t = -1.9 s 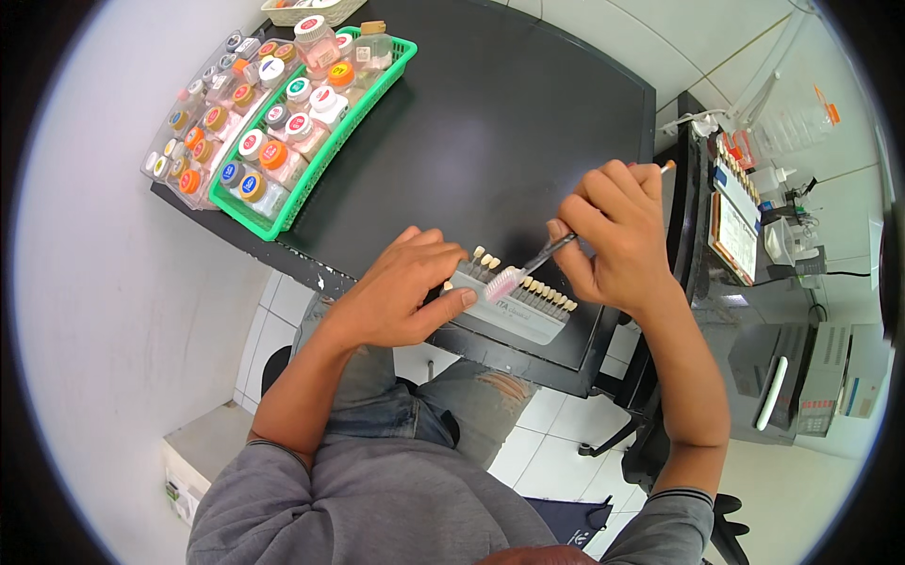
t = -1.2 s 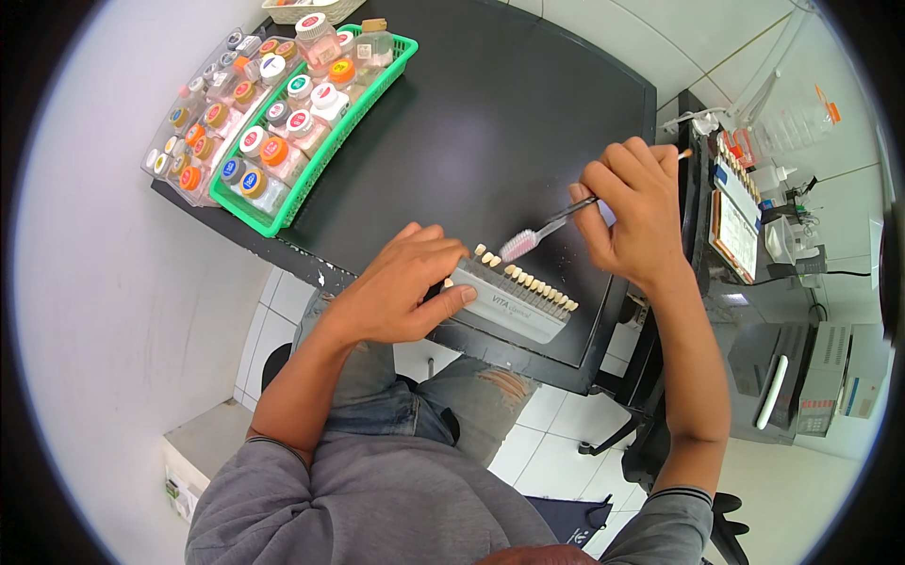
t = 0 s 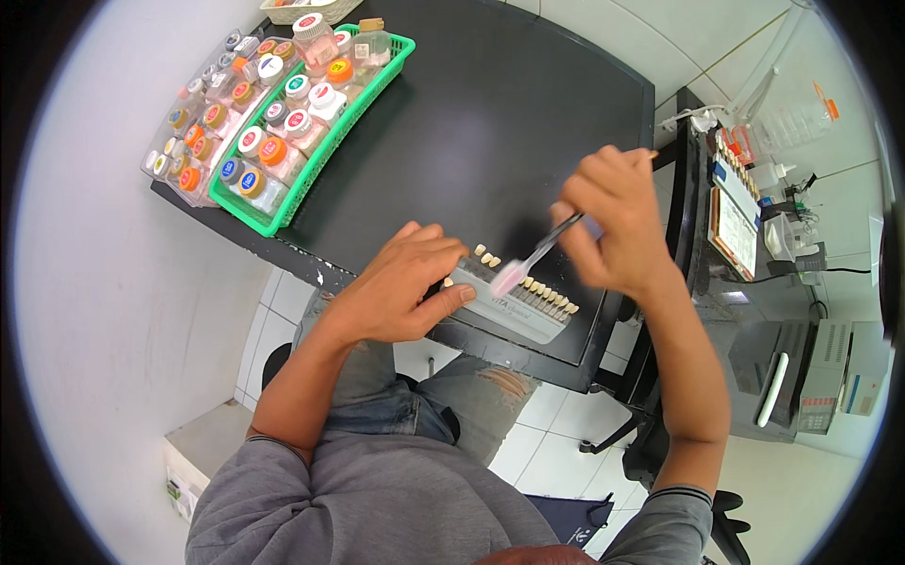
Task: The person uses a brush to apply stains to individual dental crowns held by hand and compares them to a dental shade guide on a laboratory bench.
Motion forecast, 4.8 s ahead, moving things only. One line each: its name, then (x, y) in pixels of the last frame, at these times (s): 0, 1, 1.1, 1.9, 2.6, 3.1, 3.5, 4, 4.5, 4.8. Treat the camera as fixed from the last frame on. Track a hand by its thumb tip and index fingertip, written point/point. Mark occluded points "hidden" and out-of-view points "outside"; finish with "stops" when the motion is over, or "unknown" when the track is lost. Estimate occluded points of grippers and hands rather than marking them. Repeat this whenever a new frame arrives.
red-handled toothbrush: (543, 249) (564, 223) (539, 249) (591, 174) (550, 186) (541, 188) stops
thin black paintbrush: (577, 218) (600, 194) (574, 219) (627, 161) (589, 191) (533, 296) (511, 276) (540, 289) (591, 242) (569, 248)
gray VITA shade guide holder: (509, 307) (511, 305) (509, 304) (511, 302) (514, 298) (503, 301) (499, 298) (493, 294) (509, 291) (511, 292)
tooth shade tab: (448, 282) (448, 282) (448, 282) (448, 282) (448, 282) (448, 282) (473, 271) (503, 258) (530, 246) (512, 257)
right hand: (561, 218)/(573, 210) (583, 196)/(597, 193) (567, 209)/(582, 206) (608, 167)/(616, 165) (572, 193)/(569, 186) (507, 278)/(485, 261) (482, 298)/(476, 278) (525, 285)/(516, 274) (558, 254)/(549, 239) (540, 260)/(528, 247)

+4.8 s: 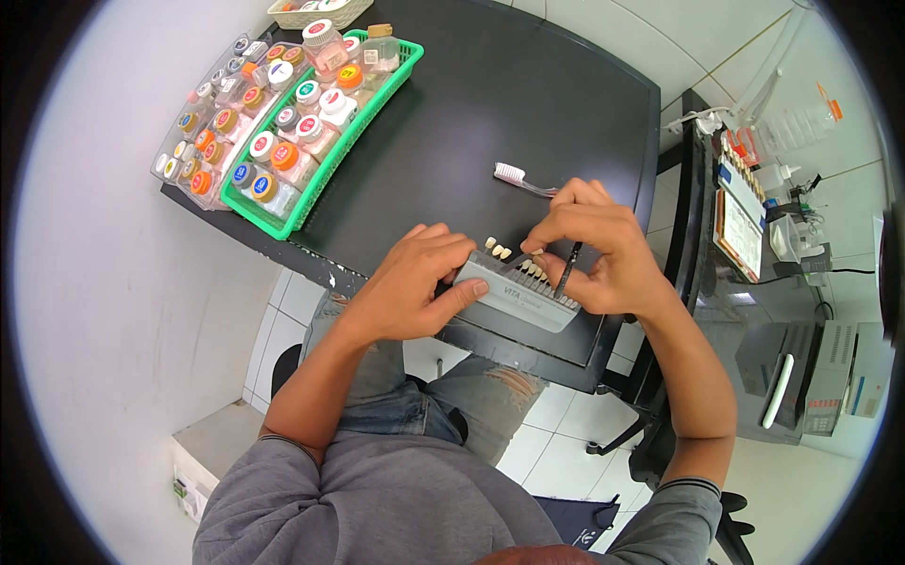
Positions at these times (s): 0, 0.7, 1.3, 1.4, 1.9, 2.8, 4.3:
thin black paintbrush: (575, 251) (568, 243) (572, 244) (569, 246) (571, 259) (537, 258) (587, 206)
gray VITA shade guide holder: (519, 294) (521, 296) (519, 292) (517, 292) (518, 290) (512, 292) (516, 273)
tooth shade tab: (520, 260) (515, 255) (507, 244) stops
tooth shade tab: (518, 266) (518, 266) (518, 266) (518, 266) (518, 266) hidden (548, 230)
left hand: (486, 289)/(447, 281) (485, 290)/(450, 281) (487, 287)/(447, 282) (486, 286)/(447, 282) (486, 285)/(447, 281) (485, 287)/(451, 279) (476, 267)/(457, 247)
right hand: (548, 263)/(536, 250) (531, 244)/(521, 226) (545, 249)/(539, 241) (543, 253)/(535, 246) (557, 260)/(531, 246) (534, 269)/(532, 255) (572, 216)/(567, 209)

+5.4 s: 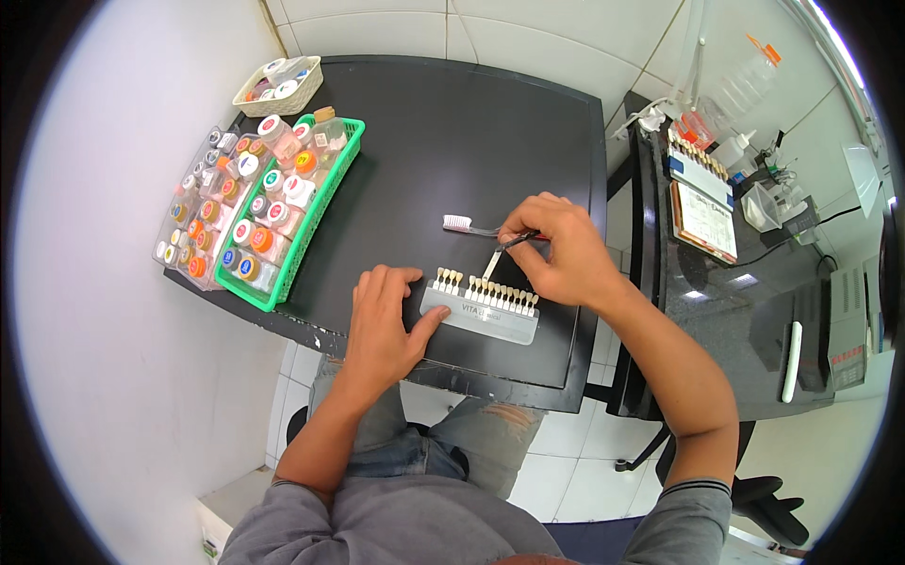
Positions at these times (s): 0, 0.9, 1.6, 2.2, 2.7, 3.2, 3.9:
thin black paintbrush: (527, 236) (595, 206) (556, 239) (580, 213) stops
tooth shade tab: (493, 263) (482, 215) (484, 216) (487, 225) stops
left hand: (441, 309)/(423, 282) (474, 234)/(480, 222) (477, 236)/(483, 222) (477, 246)/(489, 226) stops
right hand: (515, 247)/(512, 242) (613, 175)/(566, 199) (527, 237)/(517, 222) (547, 212)/(546, 197) (539, 217)/(538, 204) stops

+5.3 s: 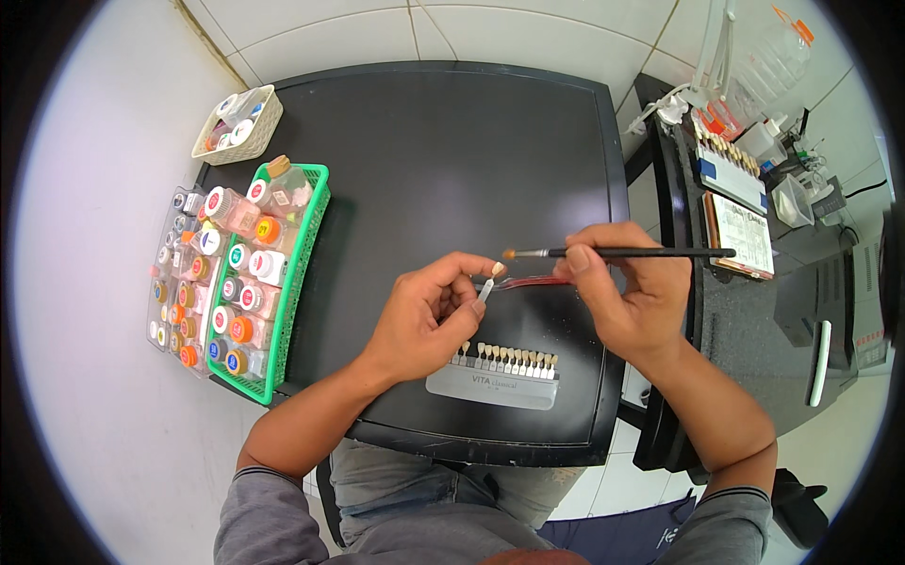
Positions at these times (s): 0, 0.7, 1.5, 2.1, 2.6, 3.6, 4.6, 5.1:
thin black paintbrush: (618, 253) (618, 248) (558, 273) (558, 277) (620, 254) (607, 273) (618, 296) (620, 282)
tooth shade tab: (488, 285) (488, 286) (495, 295) (510, 300) (500, 288) (502, 296) stops
left hand: (477, 308)/(497, 273) (478, 309)/(497, 276) (473, 303)/(508, 293) (497, 317)/(521, 303) (487, 306)/(506, 294) (490, 313)/(515, 292) (494, 310)/(516, 296) (493, 316)/(516, 300)
right hand: (566, 256)/(565, 247) (568, 248)/(571, 247) (529, 296)/(522, 278) (526, 295)/(532, 287) (570, 257)/(557, 232) (543, 278)/(550, 277) (545, 292)/(549, 292) (544, 287)/(550, 288)

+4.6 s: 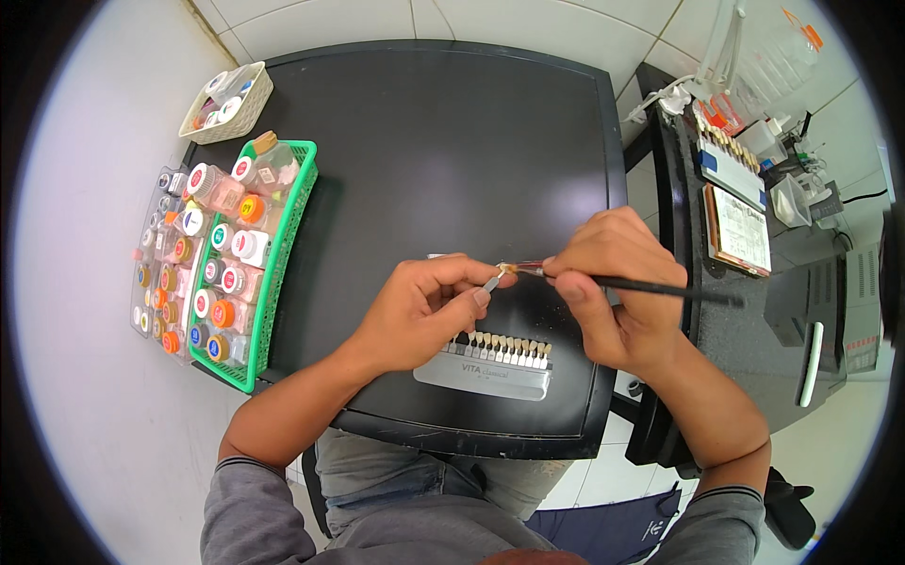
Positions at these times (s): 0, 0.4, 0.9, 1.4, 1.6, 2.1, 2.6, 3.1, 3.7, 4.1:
thin black paintbrush: (619, 284) (621, 270) (602, 275) (618, 255) (624, 251) (630, 248) (627, 261) (618, 275) (631, 243) (603, 267)
left hand: (485, 296)/(509, 282) (485, 301)/(509, 286) (483, 302)/(509, 287) (482, 302)/(509, 287) (485, 299)/(507, 285) (489, 297)/(505, 251) (487, 295)/(505, 264) stops
right hand: (542, 278)/(546, 278) (542, 272)/(547, 274) (543, 271)/(549, 276) (554, 260)/(560, 267) (557, 253)/(564, 257) (565, 243)/(570, 247) (553, 259)/(559, 261) (545, 262)/(558, 265) (549, 258)/(561, 259) (540, 268)/(552, 266)

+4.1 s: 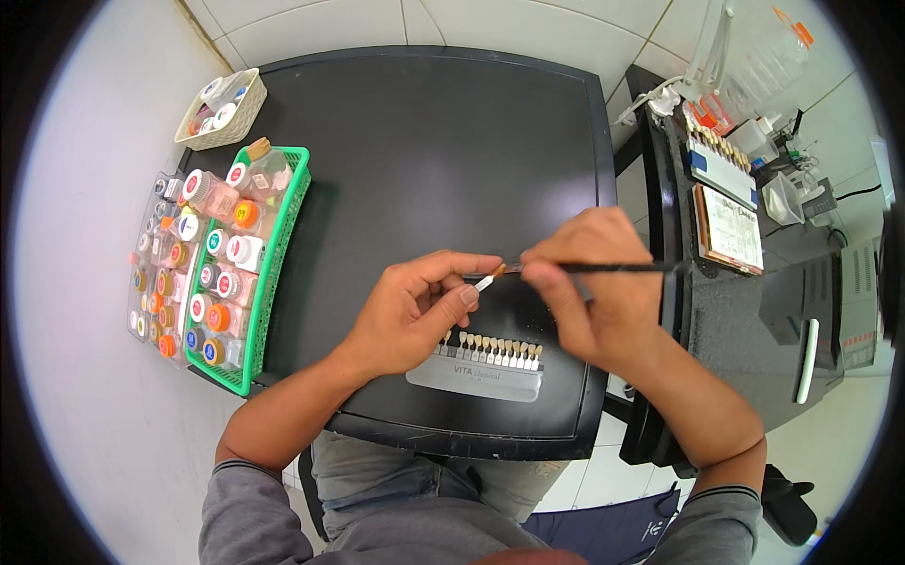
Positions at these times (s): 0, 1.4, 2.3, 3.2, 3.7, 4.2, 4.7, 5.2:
thin black paintbrush: (591, 267) (594, 270) (597, 267) (609, 274) (591, 269) (588, 266) (588, 279) (594, 286)

